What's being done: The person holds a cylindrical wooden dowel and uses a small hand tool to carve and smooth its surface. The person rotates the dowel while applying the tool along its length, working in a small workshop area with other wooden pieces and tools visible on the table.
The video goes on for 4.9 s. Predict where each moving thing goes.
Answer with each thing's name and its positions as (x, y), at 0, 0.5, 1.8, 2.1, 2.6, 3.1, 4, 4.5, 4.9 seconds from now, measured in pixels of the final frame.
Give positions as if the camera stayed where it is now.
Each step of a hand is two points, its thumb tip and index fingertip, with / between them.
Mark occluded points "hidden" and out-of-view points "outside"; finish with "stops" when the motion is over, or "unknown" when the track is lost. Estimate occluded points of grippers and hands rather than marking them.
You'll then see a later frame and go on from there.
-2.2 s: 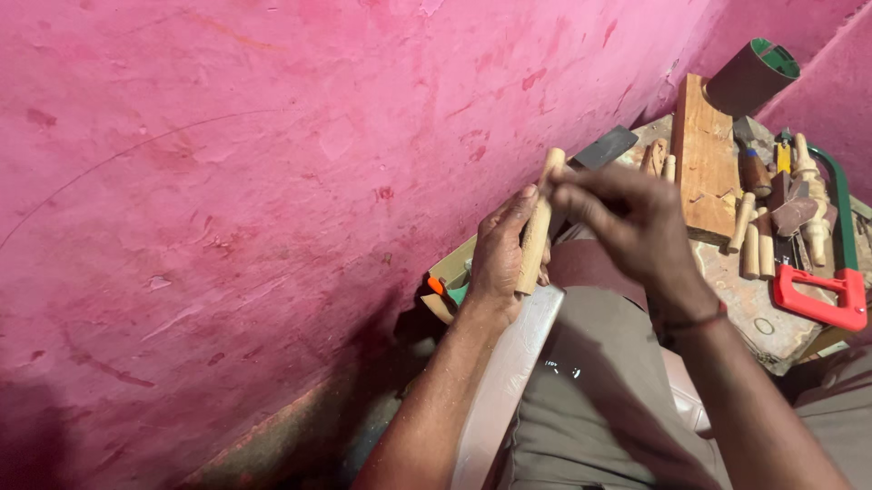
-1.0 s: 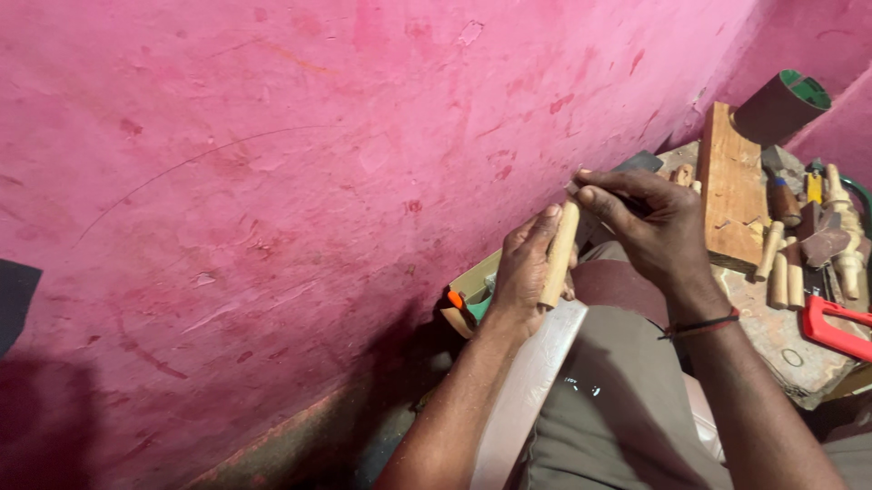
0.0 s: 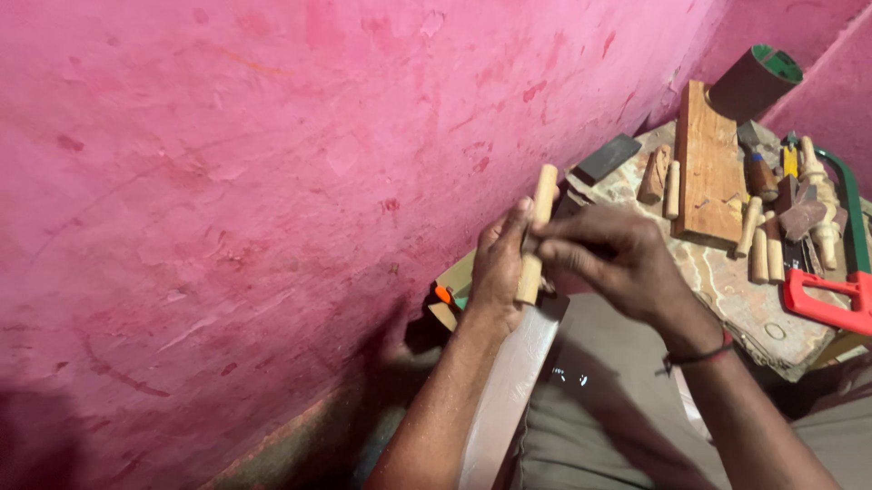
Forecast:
small folded sandpaper piece: (531, 240) (533, 243) (532, 244) (541, 222) (528, 259) (535, 251) (548, 192) (538, 231) (551, 209)
left hand: (522, 200)/(552, 204) (518, 199)/(541, 188) (521, 202)/(543, 210) (524, 204)/(550, 214) (521, 193)/(545, 209) (521, 207)/(547, 206) (529, 205)/(550, 204) (523, 207)/(543, 203) (533, 207)/(553, 202)
right hand: (550, 250)/(541, 232) (552, 251)/(542, 227) (552, 253)/(540, 231) (560, 237)/(551, 216) (547, 264)/(536, 244) (553, 263)/(540, 244) (563, 208)/(557, 189) (558, 243)/(547, 230) (567, 226)/(560, 206)

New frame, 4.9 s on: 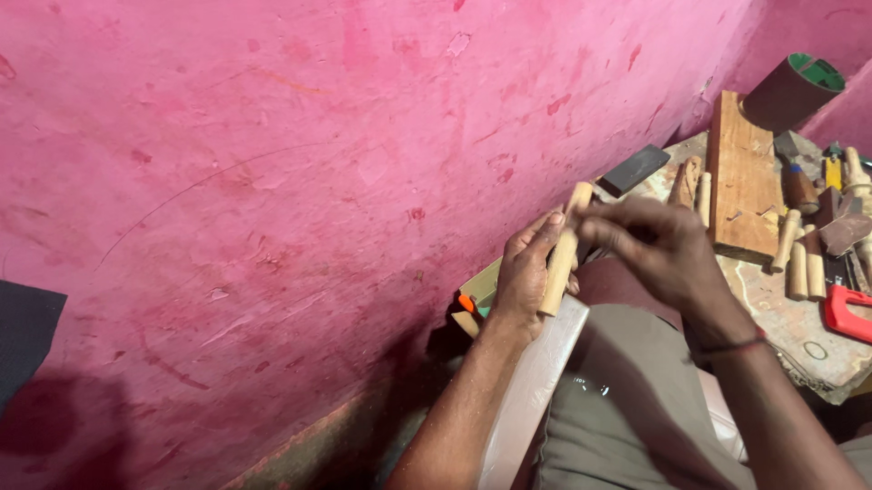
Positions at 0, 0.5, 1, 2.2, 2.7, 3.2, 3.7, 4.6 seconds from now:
small folded sandpaper piece: (574, 219) (556, 259) (550, 272) (545, 278) (556, 257) (567, 228) (578, 195) (578, 193)
left hand: (556, 217)/(577, 212) (548, 225)/(568, 218) (544, 210)/(566, 203) (541, 211)/(560, 203) (546, 222)/(566, 213) (557, 210)/(580, 201) (556, 212)/(579, 219) (554, 218)/(575, 210)
right hand: (590, 236)/(583, 216) (578, 271)/(567, 253) (572, 283)/(561, 262) (568, 291)/(553, 268) (578, 269)/(568, 248) (583, 236)/(576, 216) (593, 207)/(584, 185) (593, 206)/(586, 185)

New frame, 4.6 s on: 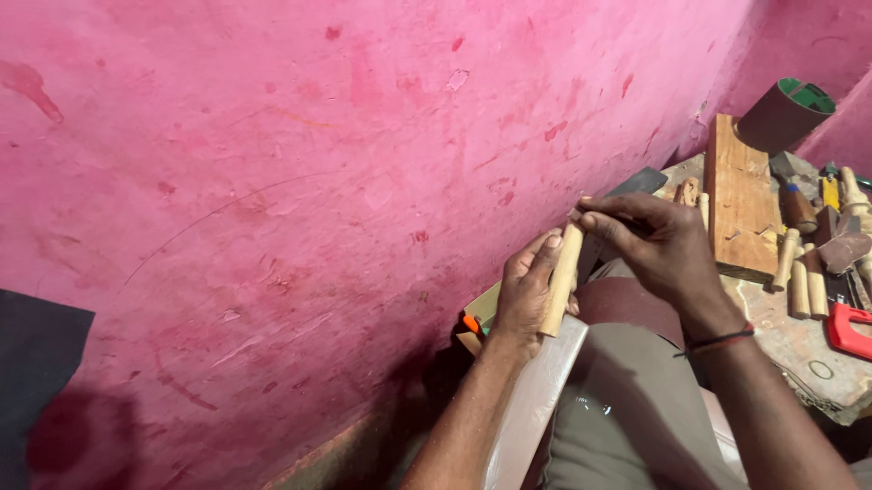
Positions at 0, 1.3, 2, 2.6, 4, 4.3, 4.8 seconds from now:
light wooden dowel: (567, 268) (563, 268) (560, 270) (563, 270) (563, 270) (568, 271) (586, 242)
small folded sandpaper piece: (576, 215) (575, 212) (560, 269) (568, 227) (575, 230) (576, 228) (585, 216)
left hand: (555, 239)/(575, 231) (549, 237)/(569, 225) (548, 236)/(568, 221) (551, 234)/(572, 222) (550, 233)/(576, 231) (556, 235)/(582, 236) (575, 211)/(594, 200)
right hand: (591, 227)/(584, 207) (586, 226)/(581, 204) (572, 288)/(566, 272) (583, 240)/(574, 227) (588, 249)/(578, 235) (590, 246)/(581, 228) (606, 230)/(591, 212)

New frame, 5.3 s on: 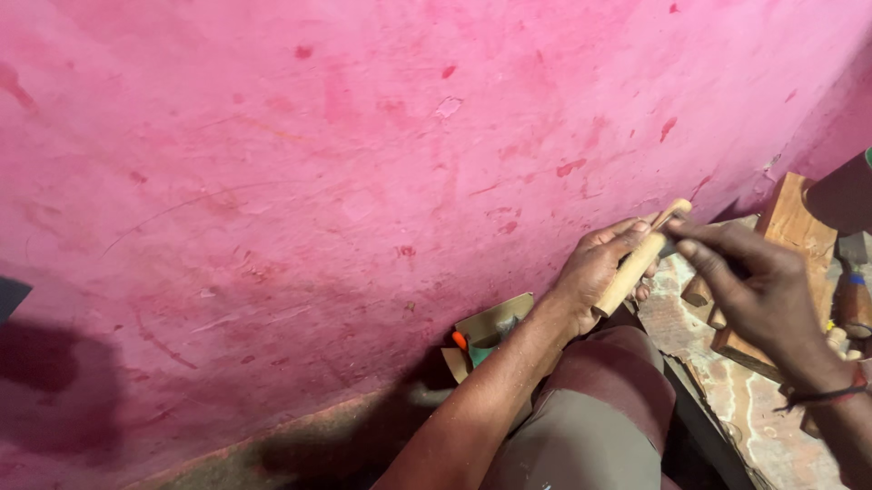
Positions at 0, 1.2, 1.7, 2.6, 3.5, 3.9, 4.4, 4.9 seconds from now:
light wooden dowel: (642, 259) (768, 243) (748, 227) (791, 254) (797, 278) (799, 284) (801, 292) (803, 300)
small folded sandpaper piece: (669, 225) (792, 214) (779, 201) (785, 248) (793, 275) (803, 278) (821, 277) (857, 255)
left hand: (639, 226)/(663, 225) (772, 207)/(792, 210) (756, 192)/(773, 195) (791, 219)/(810, 226) (796, 250)/(818, 248) (803, 251)/(826, 252) (808, 259)/(827, 266) (813, 266)/(828, 276)
right hand: (684, 249)/(673, 231) (796, 244)/(790, 221) (785, 232)/(775, 202) (791, 277)/(788, 252) (802, 308)/(792, 282) (816, 310)/(808, 283) (831, 303)/(819, 282) (871, 285)/(864, 263)

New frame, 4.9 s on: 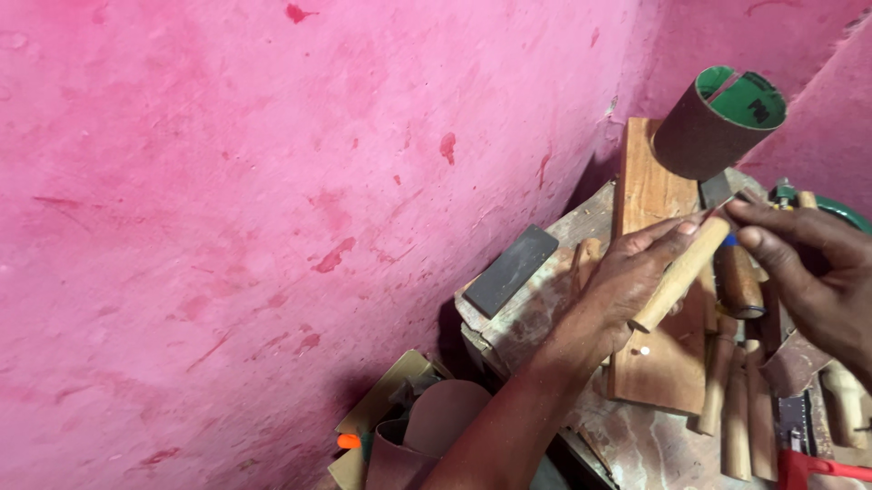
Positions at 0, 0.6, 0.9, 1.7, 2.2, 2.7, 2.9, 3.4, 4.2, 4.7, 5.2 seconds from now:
light wooden dowel: (689, 265) (681, 263) (688, 268) (678, 267) (689, 266) (689, 272) (673, 258) (673, 256) (666, 257) (670, 261) (662, 257)
small folded sandpaper piece: (728, 210) (691, 252) (730, 215) (715, 220) (723, 222) (722, 234) (660, 283) (672, 255) (678, 251) (687, 250) (664, 275)
left hand: (688, 228)/(707, 225) (677, 225)/(701, 217) (688, 228)/(713, 226) (673, 231)/(696, 229) (684, 232)/(708, 228) (685, 237)/(707, 230) (668, 223)/(690, 214) (668, 224)/(700, 232) (659, 223)/(694, 228) (666, 227)/(694, 234) (660, 215)/(695, 218)
right hand: (752, 244)/(737, 217) (715, 288)/(698, 265) (748, 256)/(734, 229) (734, 267)/(722, 235) (738, 259)/(724, 228) (729, 273)/(711, 246) (680, 324)/(659, 303) (697, 303)/(676, 280) (693, 300)/(674, 274) (698, 291)/(679, 265) (681, 314)/(667, 280)

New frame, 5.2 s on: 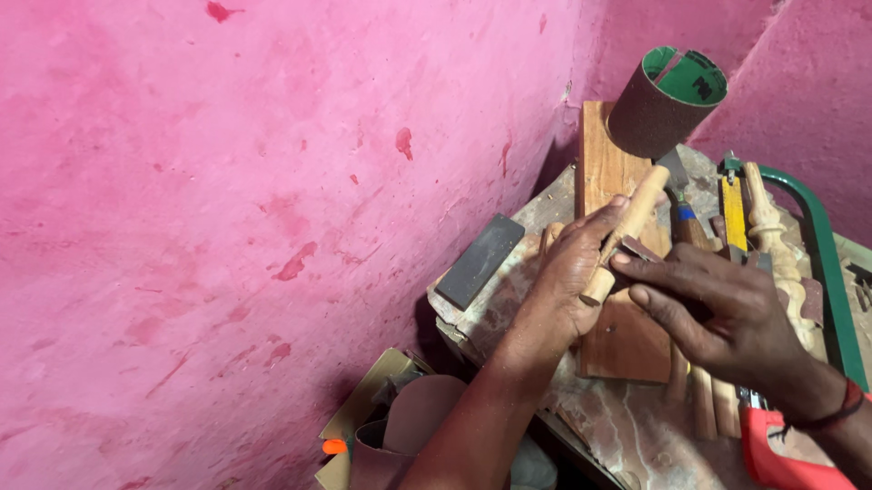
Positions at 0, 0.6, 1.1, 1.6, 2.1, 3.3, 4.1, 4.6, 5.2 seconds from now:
light wooden dowel: (624, 235) (624, 237) (622, 232) (619, 229) (625, 231) (625, 232) (621, 227) (627, 230) (596, 213)
small folded sandpaper piece: (627, 253) (645, 214) (625, 233) (607, 260) (631, 222) (643, 212) (628, 225) (629, 230) (624, 245)
left hand: (619, 195)/(651, 196) (619, 199)/(641, 207) (613, 204)/(643, 206) (610, 194)/(633, 209) (615, 201)/(631, 200) (614, 195)/(645, 212) (606, 192)/(650, 197) (613, 203)/(651, 207) (581, 171)/(625, 189)
right hand: (644, 289)/(629, 257) (656, 261)/(638, 230) (646, 263)/(628, 245) (633, 293)/(617, 271) (651, 259)/(632, 245) (652, 258)/(636, 232) (643, 272)/(626, 246) (645, 272)/(628, 247) (654, 272)/(633, 249)

